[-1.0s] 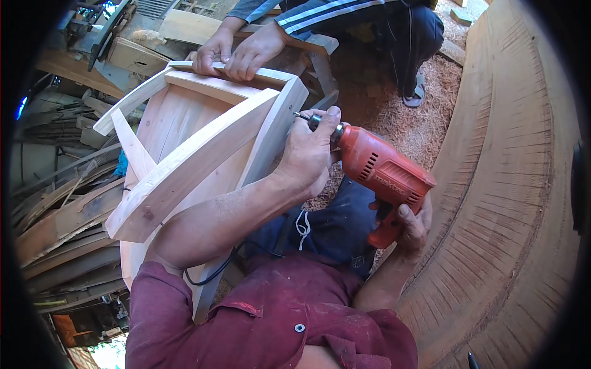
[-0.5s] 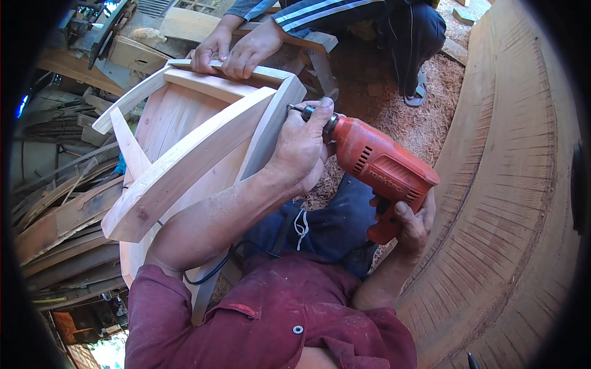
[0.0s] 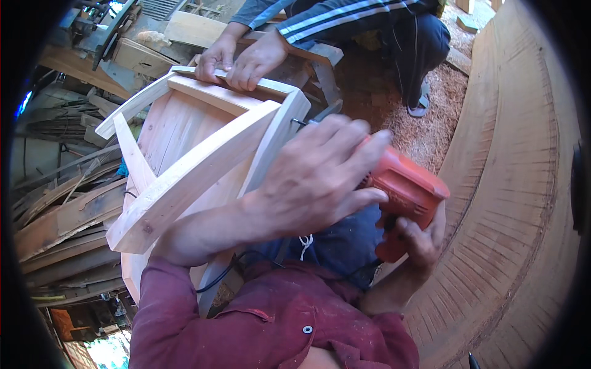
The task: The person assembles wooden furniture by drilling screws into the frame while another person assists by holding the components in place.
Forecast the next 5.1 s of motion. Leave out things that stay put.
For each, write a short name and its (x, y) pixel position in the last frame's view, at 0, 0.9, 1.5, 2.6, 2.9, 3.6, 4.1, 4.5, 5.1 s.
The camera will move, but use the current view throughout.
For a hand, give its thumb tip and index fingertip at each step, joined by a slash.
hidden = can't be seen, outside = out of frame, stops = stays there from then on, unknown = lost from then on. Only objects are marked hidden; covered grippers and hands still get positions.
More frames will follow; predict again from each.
red corded electric drill: (399, 183) (399, 187) (393, 195) (387, 197) (389, 194) (414, 144) (382, 172) (334, 209) (352, 214)
left hand: (378, 204)/(385, 136) (367, 192)/(399, 154) (368, 188)/(387, 169) (352, 196)/(383, 159) (356, 192)/(383, 156) (218, 307)/(196, 306) (173, 285)/(160, 277) (263, 176)/(248, 145) (276, 162)/(255, 125)
right hand: (405, 223)/(420, 176) (409, 219)/(404, 184) (405, 224)/(398, 203) (397, 231)/(390, 198) (411, 222)/(396, 192) (439, 165)/(442, 144) (410, 217)/(415, 168) (329, 257)/(365, 206) (365, 265)/(380, 206)

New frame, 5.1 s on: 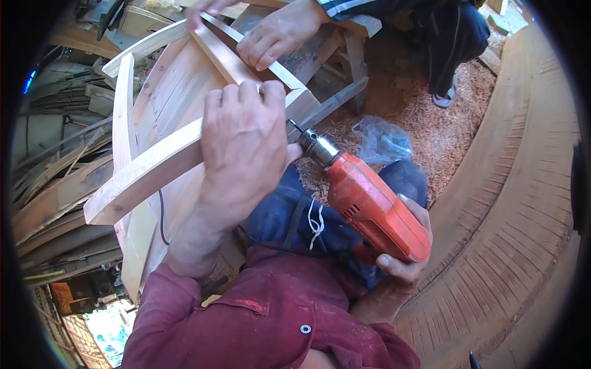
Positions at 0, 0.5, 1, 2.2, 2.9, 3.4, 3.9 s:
red corded electric drill: (373, 205) (363, 210) (349, 218) (359, 212) (366, 206) (426, 201) (400, 219)
left hand: (292, 140)/(271, 97) (284, 129)/(274, 99) (307, 120)/(269, 89) (284, 117)/(270, 88) (281, 124)/(272, 86) (281, 220)/(277, 194) (351, 139)/(362, 137)
right hand: (383, 263)/(401, 198) (365, 274)/(395, 206) (356, 278)/(380, 214) (378, 272)/(379, 207) (391, 260)/(389, 194) (445, 242)/(420, 198) (424, 278)/(433, 290)

